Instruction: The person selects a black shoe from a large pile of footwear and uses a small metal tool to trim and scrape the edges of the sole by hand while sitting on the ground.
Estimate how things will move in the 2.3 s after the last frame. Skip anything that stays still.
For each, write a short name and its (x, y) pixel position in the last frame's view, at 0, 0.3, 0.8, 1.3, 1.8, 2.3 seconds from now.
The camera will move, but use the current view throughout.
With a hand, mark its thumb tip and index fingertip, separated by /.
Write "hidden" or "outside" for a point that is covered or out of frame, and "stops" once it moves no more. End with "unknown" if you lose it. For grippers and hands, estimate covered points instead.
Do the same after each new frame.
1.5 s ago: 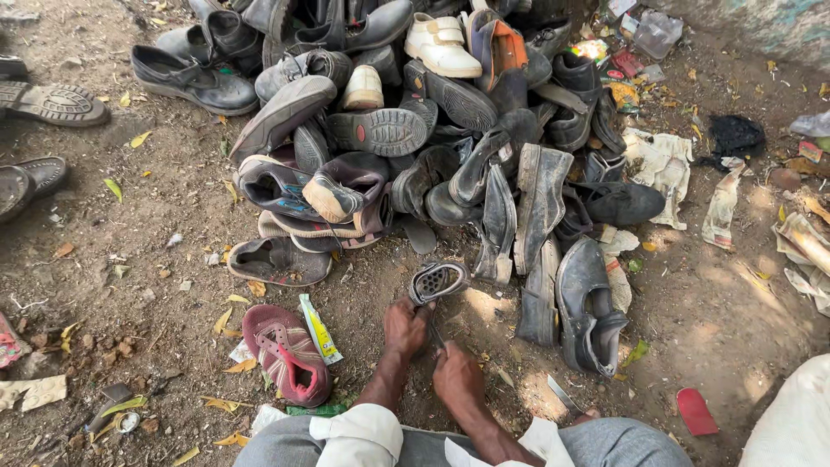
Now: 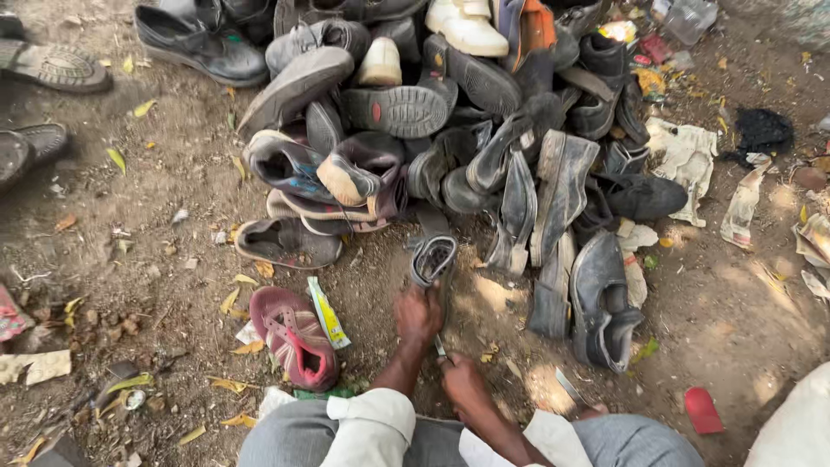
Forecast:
small worn black shoe: (432, 267) (427, 265) (424, 264) (401, 271) (405, 267) (405, 260)
left hand: (434, 283)/(426, 286) (431, 279)/(424, 287) (443, 289)/(434, 296) (415, 303)/(414, 299) (445, 321)/(431, 312) (442, 297)/(431, 299)
right hand: (441, 355)/(442, 361) (438, 361)/(434, 362) (436, 347)/(431, 355) (431, 339)/(428, 343) (432, 339)/(429, 339) (437, 359)/(431, 361)

